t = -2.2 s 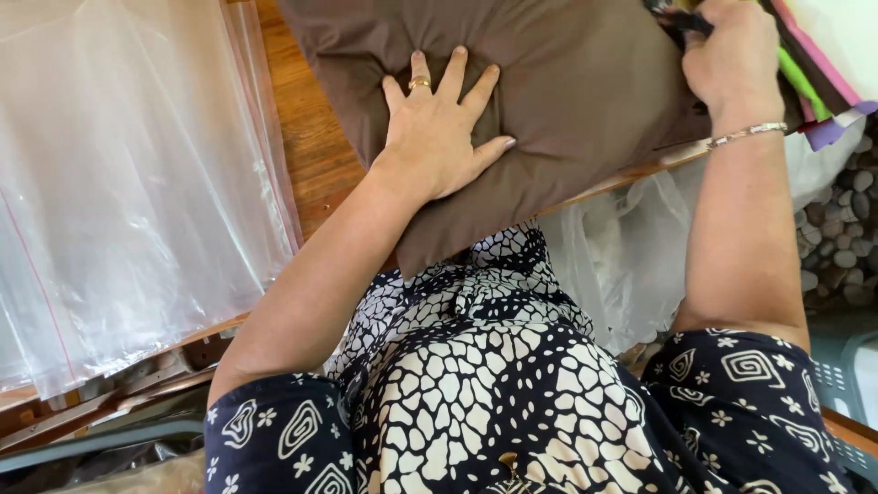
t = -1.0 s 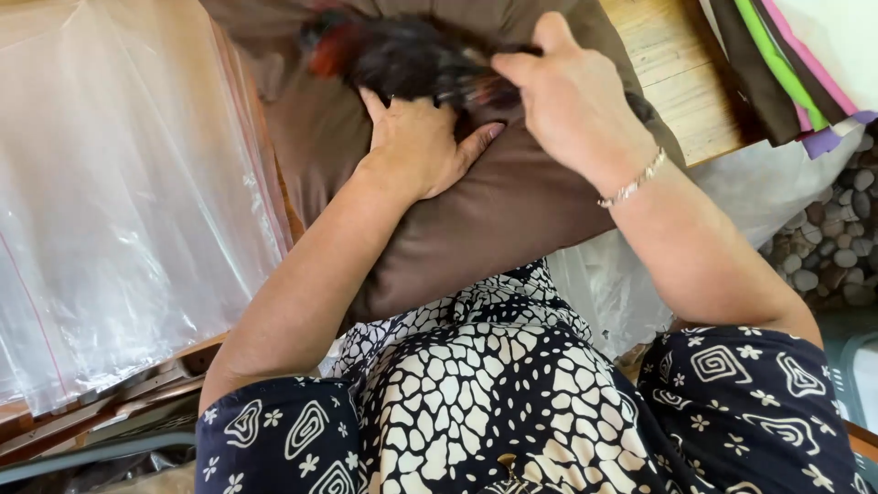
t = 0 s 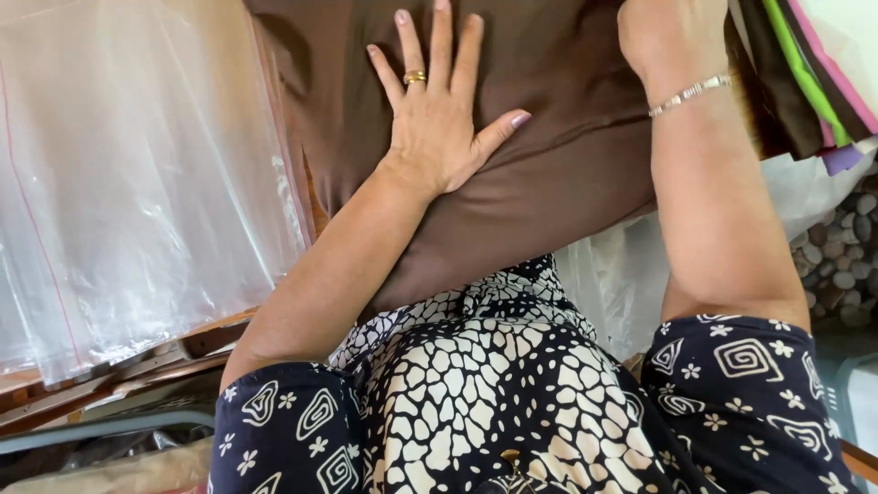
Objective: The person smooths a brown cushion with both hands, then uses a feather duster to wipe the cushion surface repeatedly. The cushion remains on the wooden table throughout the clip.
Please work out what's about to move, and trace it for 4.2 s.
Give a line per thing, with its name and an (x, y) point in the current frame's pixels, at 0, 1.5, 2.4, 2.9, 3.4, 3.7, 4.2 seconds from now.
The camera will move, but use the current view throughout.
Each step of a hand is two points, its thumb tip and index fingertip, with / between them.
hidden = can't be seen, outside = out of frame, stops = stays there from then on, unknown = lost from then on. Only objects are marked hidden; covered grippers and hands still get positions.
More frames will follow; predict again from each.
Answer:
brown cushion: (466, 110) (517, 136) (497, 131) (500, 141) (524, 84) (499, 88) (490, 80)
black and red feather duster: hidden hidden (620, 46) (630, 121) (659, 76) (677, 46) (568, 99)
left hand: (525, 118)/(474, 27) (476, 23)/(449, 8) (521, 84)/(473, 29) (465, 41)/outside (440, 55)/outside (502, 70)/outside (471, 130)/(470, 103)

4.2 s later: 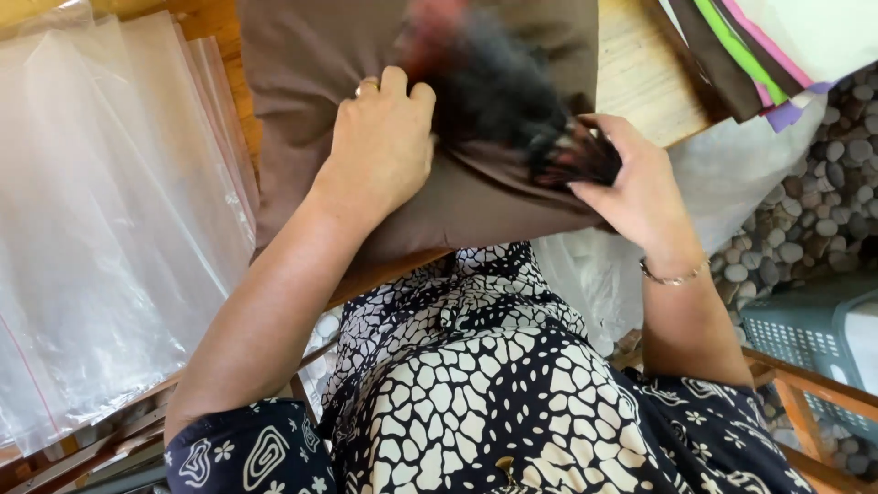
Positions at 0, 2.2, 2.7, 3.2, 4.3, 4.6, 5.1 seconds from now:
brown cushion: (425, 89) (465, 126) (446, 123) hidden (431, 125) (418, 122) (439, 124)
black and red feather duster: (508, 96) (667, 21) (624, 23) (456, 83) (516, 56) (636, 45) (644, 22)
left hand: (416, 141)/(410, 114) (418, 13)/outside unknown
right hand: (573, 174)/(584, 125) (673, 82)/(674, 74) (616, 70)/(644, 67) (527, 111)/(495, 75) (585, 120)/(562, 87) (683, 98)/(669, 79) (672, 29)/(661, 18)

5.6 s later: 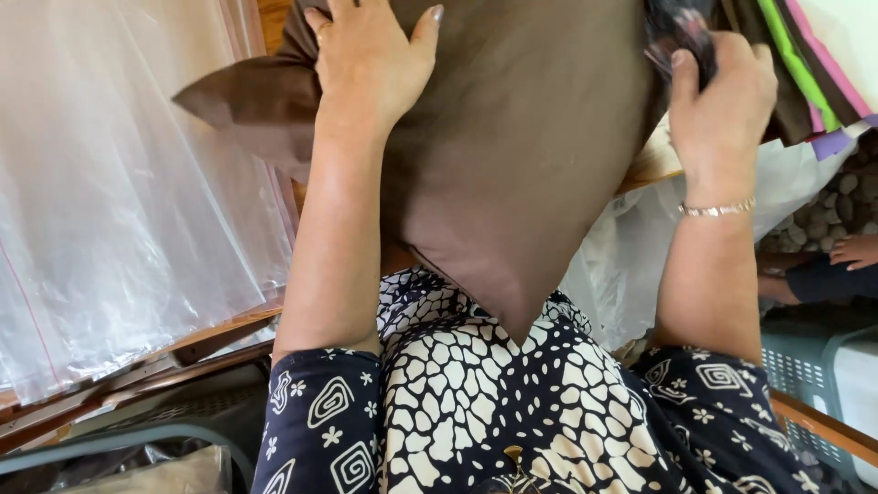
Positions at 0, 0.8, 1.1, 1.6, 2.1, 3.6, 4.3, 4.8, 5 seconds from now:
brown cushion: (473, 110) (491, 100) (498, 96) (492, 93) (486, 98) (499, 94) (503, 136) (476, 118) (468, 118)
black and red feather duster: (679, 25) (503, 60) (664, 17) (602, 16) (547, 92) (661, 8) (566, 125) (506, 130) (586, 51)
right hand: (678, 63)/(689, 53) (609, 91)/(581, 61) (711, 52)/(684, 36) (662, 66)/(636, 43) (641, 166)/(617, 133) (680, 17)/outside (606, 220)/(614, 190) (633, 199)/(595, 145) (665, 121)/(640, 73)

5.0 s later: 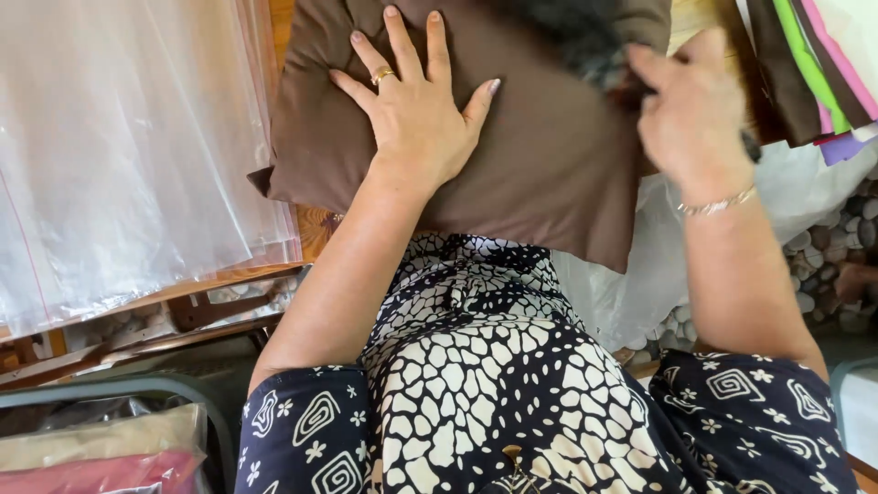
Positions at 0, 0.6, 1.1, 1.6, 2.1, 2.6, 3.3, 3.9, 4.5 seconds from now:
brown cushion: (460, 96) (506, 92) (503, 87) (502, 77) (504, 70) (492, 97) (528, 63) (535, 49) (515, 60)
black and red feather duster: (579, 38) (427, 48) (412, 46) outside (703, 7) (690, 57) (447, 149) outside (728, 73)
left hand: (492, 84)/(428, 23) (491, 109)/(453, 45) (500, 106)/(445, 37) (501, 102)/(438, 23) (493, 102)/(419, 32) (452, 86)/(391, 56) (524, 130)/(495, 45) (520, 130)/(498, 55) (463, 85)/(390, 37)
right hand: (658, 107)/(633, 60) (536, 62)/(492, 44) (566, 73)/(510, 29) (754, 29)/outside (727, 72)/(721, 53) (652, 144)/(705, 97) (579, 143)/(535, 114) (663, 9)/outside outside

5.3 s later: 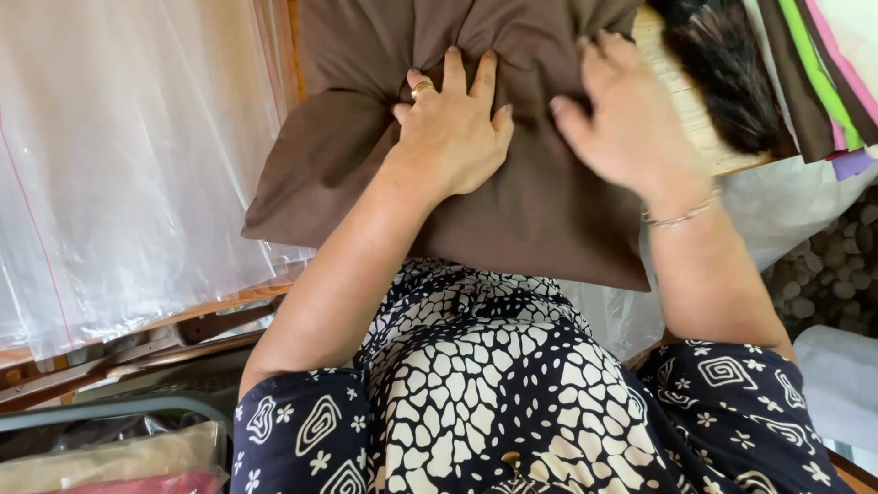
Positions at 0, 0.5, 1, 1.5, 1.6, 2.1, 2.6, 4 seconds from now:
brown cushion: (473, 117) (464, 80) (470, 90) (493, 120) (491, 122) (496, 120) (484, 110) (518, 87)
left hand: (506, 106)/(486, 56) (466, 80)/(464, 29) (493, 103)/(482, 56) (473, 21)/outside (483, 36)/outside (494, 53)/(475, 38) (460, 61)/(451, 6) (506, 107)/(470, 40)
right hand: (570, 87)/(597, 29) (525, 108)/(539, 50) (533, 117)/(561, 41) (551, 46)/(558, 4) (540, 35)/outside (542, 50)/outside (525, 74)/(532, 12) (595, 112)/(630, 3)

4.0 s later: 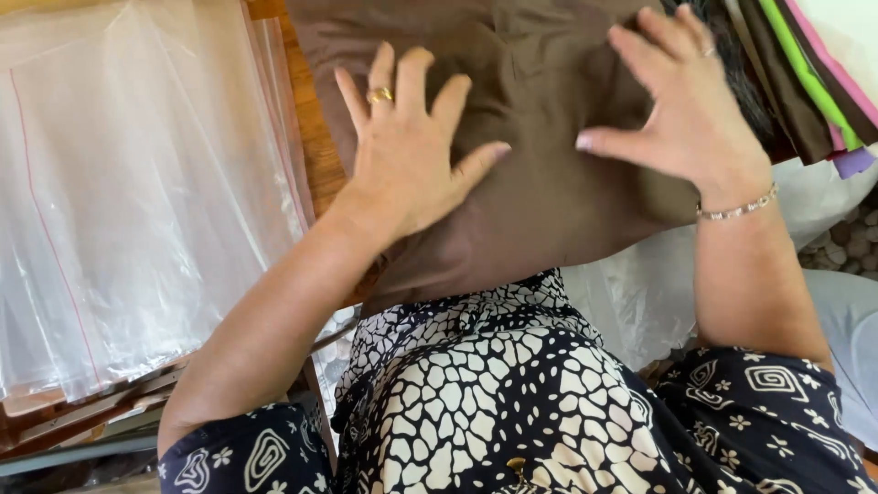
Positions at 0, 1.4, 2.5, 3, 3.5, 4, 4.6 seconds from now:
brown cushion: (508, 123) (491, 102) (493, 118) (491, 119) (508, 126) (499, 124) (528, 113)
black and red feather duster: (734, 69) (734, 69) (734, 69) (734, 69) (767, 70) (604, 60) (644, 46)
left hand: (495, 147)/(458, 83) (446, 158)/(452, 131) unknown
right hand: (585, 142)/(612, 38) (549, 153)/(546, 123) (535, 92)/(566, 10) (608, 50)/(613, 23) (785, 68)/(786, 65) (679, 101)/(660, 65) (692, 42)/(674, 22)

